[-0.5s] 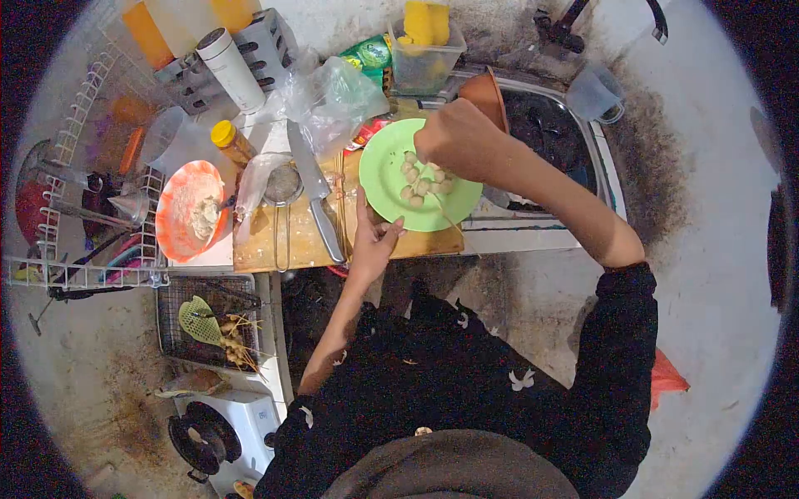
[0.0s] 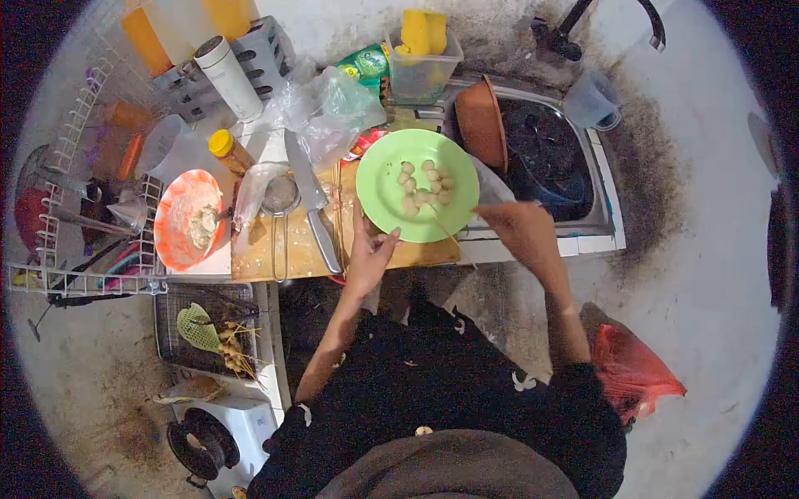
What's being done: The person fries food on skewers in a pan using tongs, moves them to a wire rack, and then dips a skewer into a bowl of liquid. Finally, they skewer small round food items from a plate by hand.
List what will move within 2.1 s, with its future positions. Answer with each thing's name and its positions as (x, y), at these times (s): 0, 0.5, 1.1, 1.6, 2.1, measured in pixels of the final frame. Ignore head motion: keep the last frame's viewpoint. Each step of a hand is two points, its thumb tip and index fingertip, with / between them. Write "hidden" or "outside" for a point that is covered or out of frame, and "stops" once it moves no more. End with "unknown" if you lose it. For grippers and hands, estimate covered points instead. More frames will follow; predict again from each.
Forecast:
thin wooden skewer: hidden (473, 239) (450, 236) (446, 224) (458, 280)
right hand: (489, 219)/(482, 211) (512, 245)/(500, 237) (485, 240)/(475, 238) (486, 242)/(477, 232) (477, 320)/(475, 305)

